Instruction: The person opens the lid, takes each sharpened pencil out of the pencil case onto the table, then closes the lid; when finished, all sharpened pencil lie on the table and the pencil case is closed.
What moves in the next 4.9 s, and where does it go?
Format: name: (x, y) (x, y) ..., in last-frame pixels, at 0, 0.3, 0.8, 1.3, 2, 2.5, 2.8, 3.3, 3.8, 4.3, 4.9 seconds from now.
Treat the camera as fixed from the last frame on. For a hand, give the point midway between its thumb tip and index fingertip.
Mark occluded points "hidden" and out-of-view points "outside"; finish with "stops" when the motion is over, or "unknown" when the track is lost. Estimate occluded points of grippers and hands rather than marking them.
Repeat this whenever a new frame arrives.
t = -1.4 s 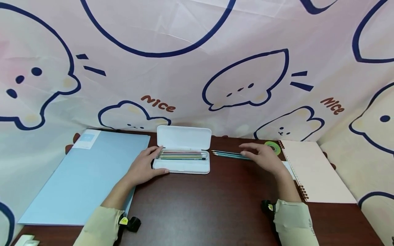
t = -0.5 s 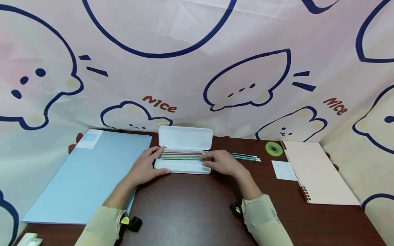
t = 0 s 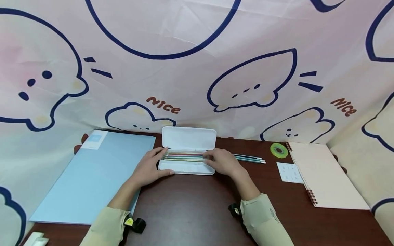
yellow pencil: (186, 161) (187, 161) (188, 160) (200, 153) (239, 155) (245, 159) (243, 163) (247, 163) (243, 162) stops
right hand: (199, 159) (200, 163) (204, 160) (218, 155) (252, 157) (262, 161) (258, 165) (261, 164) (257, 164) (253, 163) (243, 165)

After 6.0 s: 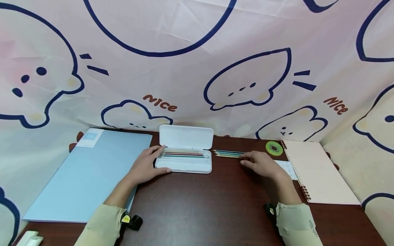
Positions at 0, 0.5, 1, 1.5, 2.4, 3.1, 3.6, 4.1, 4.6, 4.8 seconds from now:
teal pencil: (183, 156) (183, 156) (183, 156) (184, 157) (184, 160) (187, 156) (214, 153) (236, 155) (241, 156) (241, 156)
right hand: (236, 160) (218, 154) (198, 157) (198, 154) (199, 161) (206, 156) (230, 154) (251, 155) (257, 156) (257, 156)

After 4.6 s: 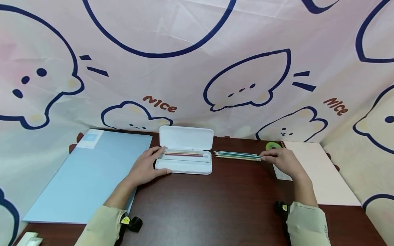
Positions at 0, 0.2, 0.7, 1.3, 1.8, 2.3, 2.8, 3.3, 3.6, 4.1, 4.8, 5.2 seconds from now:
right hand: (257, 157) (257, 157) (257, 158) (252, 161) (252, 160) (252, 160) (245, 163) (241, 161) (241, 159) (240, 158) (218, 154) (193, 156)

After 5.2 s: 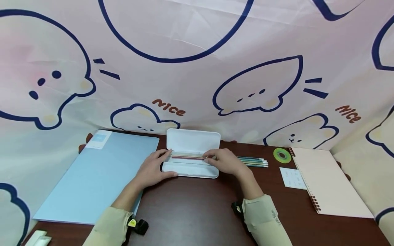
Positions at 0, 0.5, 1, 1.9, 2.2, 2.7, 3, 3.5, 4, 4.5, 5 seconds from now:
teal pencil with dark end: (190, 159) (190, 159) (190, 160) (192, 161) (195, 154) (219, 158) (234, 163) (244, 164) stops
right hand: (200, 159) (199, 162) (200, 167) (203, 161) (210, 157) (230, 160) (242, 164) (253, 164) (255, 167) (255, 166) (259, 165)

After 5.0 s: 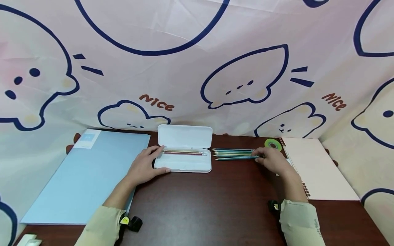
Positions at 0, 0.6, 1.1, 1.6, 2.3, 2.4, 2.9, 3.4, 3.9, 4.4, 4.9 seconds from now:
right hand: (250, 157) (249, 157) (247, 156) (242, 158) (236, 155) (231, 154) (205, 151) (197, 153) (195, 159) (194, 162) (198, 157)

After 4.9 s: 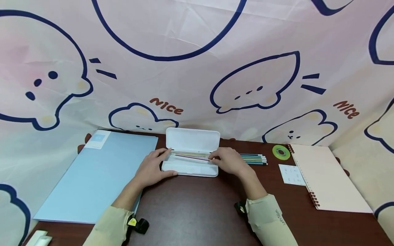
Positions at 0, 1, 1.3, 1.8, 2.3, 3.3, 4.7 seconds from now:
red pencil: (195, 158) (230, 160) (237, 162) (240, 165) (244, 165) stops
right hand: (205, 161) (243, 160) (250, 163) (252, 165) (257, 166) (259, 165) (261, 167)

